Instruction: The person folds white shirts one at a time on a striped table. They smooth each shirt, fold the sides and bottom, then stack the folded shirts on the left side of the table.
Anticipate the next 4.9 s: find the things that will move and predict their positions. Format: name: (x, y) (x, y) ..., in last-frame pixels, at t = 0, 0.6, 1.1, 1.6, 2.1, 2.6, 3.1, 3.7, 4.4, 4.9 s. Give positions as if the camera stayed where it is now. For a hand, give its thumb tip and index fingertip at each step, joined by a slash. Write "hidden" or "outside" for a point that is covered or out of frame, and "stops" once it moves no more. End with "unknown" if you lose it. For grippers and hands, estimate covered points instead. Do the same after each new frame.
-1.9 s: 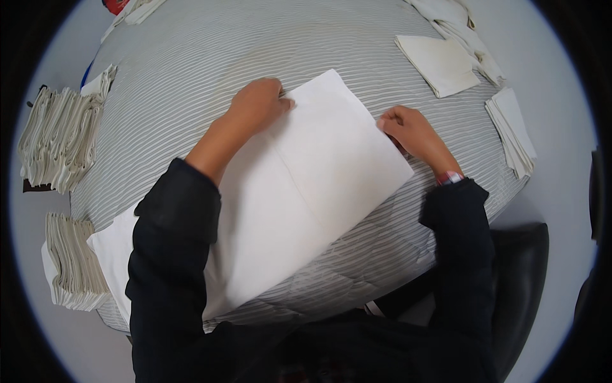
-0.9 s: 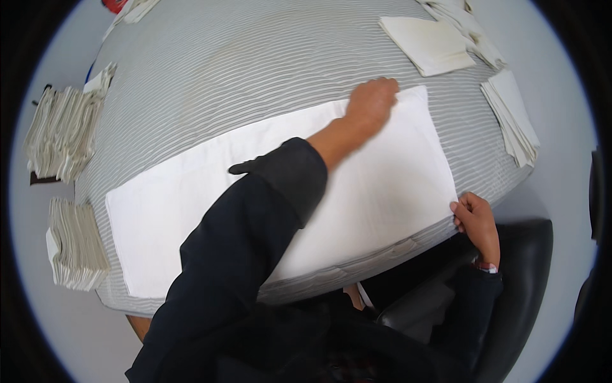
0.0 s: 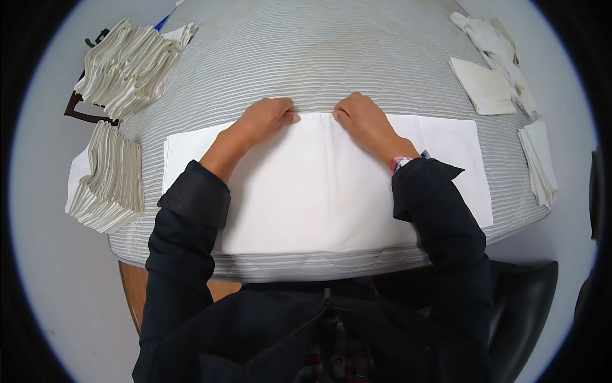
white folded cloth: (330, 182) (338, 184) (346, 190) (327, 175) (311, 165) (301, 165) (305, 164) (300, 170) (301, 173) (305, 169)
left hand: (297, 117)/(284, 119) (228, 121)/(212, 129) (183, 127)/(175, 138) (170, 148)/(168, 144) (179, 150)/(175, 140) (178, 148)/(176, 137) (184, 154)/(181, 149) (176, 238)/(174, 247) (173, 243)/(172, 251) (168, 170)/(155, 160)
right hand: (337, 114)/(341, 116) (355, 105)/(373, 113) (426, 101)/(434, 113) (397, 87)/(402, 84) (178, 132)/(183, 125) (175, 134)/(177, 135) (175, 133)/(178, 133) (176, 129)/(179, 129) (173, 135)/(176, 132) (172, 136)/(172, 130)

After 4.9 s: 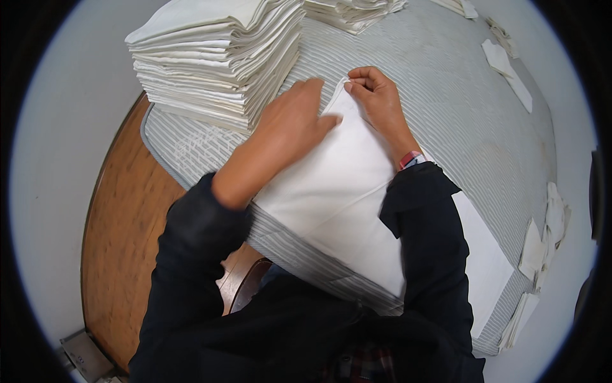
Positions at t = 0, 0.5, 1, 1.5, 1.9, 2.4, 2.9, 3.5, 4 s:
left hand: (329, 120)/(314, 91) (339, 91)/(329, 93) (336, 87)/(327, 90) (334, 90)/(330, 81) (364, 182)/(383, 150) (303, 237)/(320, 164) (315, 218)/(339, 197) (261, 188)/(284, 170) (270, 124)/(271, 106)
right hand: (345, 84)/(346, 77) (350, 90)/(353, 90) (437, 152)/(441, 161) (446, 162)/(452, 171) (366, 226)/(386, 189) (364, 275)/(386, 233) (345, 253)/(350, 223) (406, 292)/(416, 272) (477, 294)/(486, 284)

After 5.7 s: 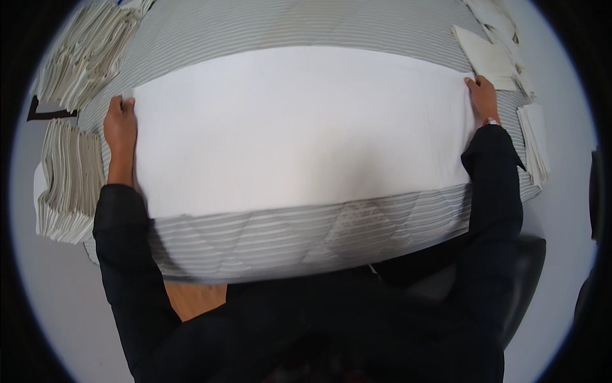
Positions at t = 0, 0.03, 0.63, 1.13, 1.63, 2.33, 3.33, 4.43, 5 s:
white folded cloth: (311, 126) (311, 126) (294, 128) (294, 128) (294, 128) (294, 128) (294, 128) (264, 129) (272, 130)
left hand: (130, 100)/(120, 100) (130, 100)/(120, 96) (266, 154)/(249, 109) (218, 179)/(189, 137) (199, 196)/(167, 157) (227, 84)/(214, 63) (155, 104)/(137, 93) (131, 150)/(130, 154) (122, 141)/(125, 143)
right hand: (465, 78)/(473, 80) (465, 79)/(473, 78) (308, 145)/(317, 105) (468, 137)/(481, 127) (261, 118)/(265, 73) (219, 144)/(227, 99) (370, 78)/(391, 63) (256, 144)/(254, 105) (273, 118)/(277, 88)

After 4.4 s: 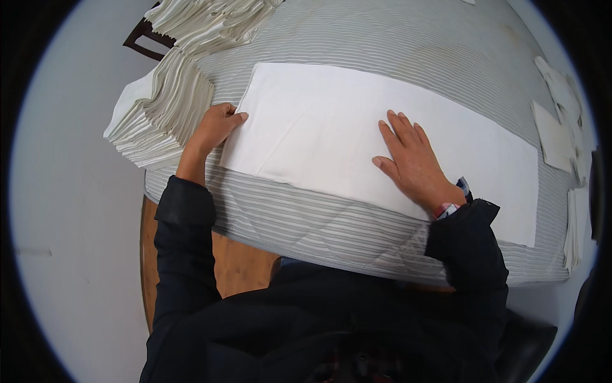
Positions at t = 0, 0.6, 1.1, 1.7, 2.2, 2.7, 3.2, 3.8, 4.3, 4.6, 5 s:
white folded cloth: (397, 146) (405, 149) (409, 149) (432, 158) (422, 154) (427, 155) (419, 152) (417, 147) (403, 148) (435, 225) (391, 155)
left hand: (244, 114)/(239, 118) (240, 102)/(240, 106) (243, 103)/(236, 101) (315, 93)/(313, 84) (405, 138)/(397, 122) (354, 96)/(345, 81) (245, 161)/(250, 116) (272, 156)/(289, 135) (172, 156)/(183, 142) (67, 172)/(65, 143) (233, 95)/(226, 86)
right hand: (377, 157)/(383, 124) (402, 140)/(408, 116) (436, 120)/(438, 106) (444, 114)/(438, 109) (432, 120)/(422, 120) (426, 128)/(423, 120) (390, 207)/(374, 180) (388, 186)/(383, 160) (513, 214)/(505, 185) unknown

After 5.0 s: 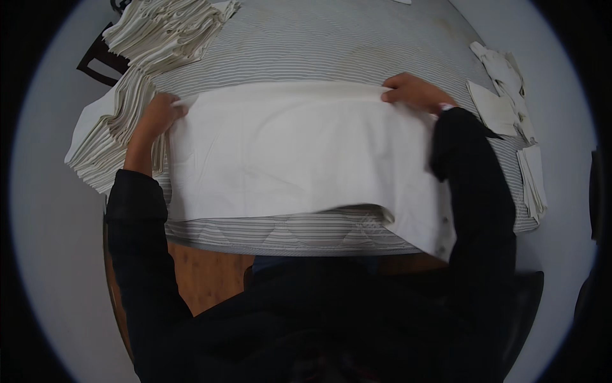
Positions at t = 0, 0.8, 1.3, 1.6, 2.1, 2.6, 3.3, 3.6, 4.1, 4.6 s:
white folded cloth: (330, 146) (340, 160) (350, 159) (355, 156) (348, 145) (365, 143) (370, 144) (371, 145) (353, 146) (345, 150)
left hand: (185, 110)/(178, 103) (330, 97)/(333, 87) (338, 92)/(336, 89) (337, 92)/(340, 87) (374, 208)/(390, 174) (381, 196)/(385, 193) (382, 201)/(386, 195) (380, 203)/(386, 197) (379, 221)/(398, 201) (340, 176)/(337, 132)
right hand: (381, 99)/(385, 90) (456, 146)/(456, 147) (467, 115)/(468, 118) (476, 141)/(475, 151) (475, 170)/(476, 180) (479, 172)/(481, 181) (476, 179)/(479, 186) (475, 183)/(479, 190) (479, 185)/(483, 193) (489, 187)/(498, 190)

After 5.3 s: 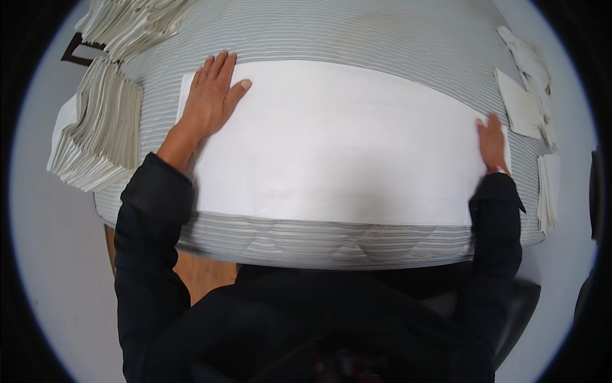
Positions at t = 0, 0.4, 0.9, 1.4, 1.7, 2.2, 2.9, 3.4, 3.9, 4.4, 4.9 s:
white folded cloth: (359, 144) (359, 144) (347, 136) (350, 139) (354, 143) (360, 147) (398, 151) (402, 155) stops
left hand: (246, 83)/(229, 55) (211, 76)/(196, 58) (198, 111)/(185, 123) (188, 107)/(181, 122) (192, 129)/(184, 132) (180, 125)/(178, 130) (357, 120)/(343, 122) (315, 62)/(310, 50) (310, 63)/(302, 53) (313, 74)/(298, 39) (322, 121)/(302, 73)
right hand: (476, 119)/(489, 111) (481, 120)/(497, 110) (303, 176)/(303, 124) (303, 173)/(305, 124) (303, 171)/(306, 123) (300, 169)/(302, 123) (394, 92)/(376, 98) (365, 121)/(372, 107) (380, 120)/(383, 106) (382, 119)/(390, 103) (360, 126)/(370, 100)

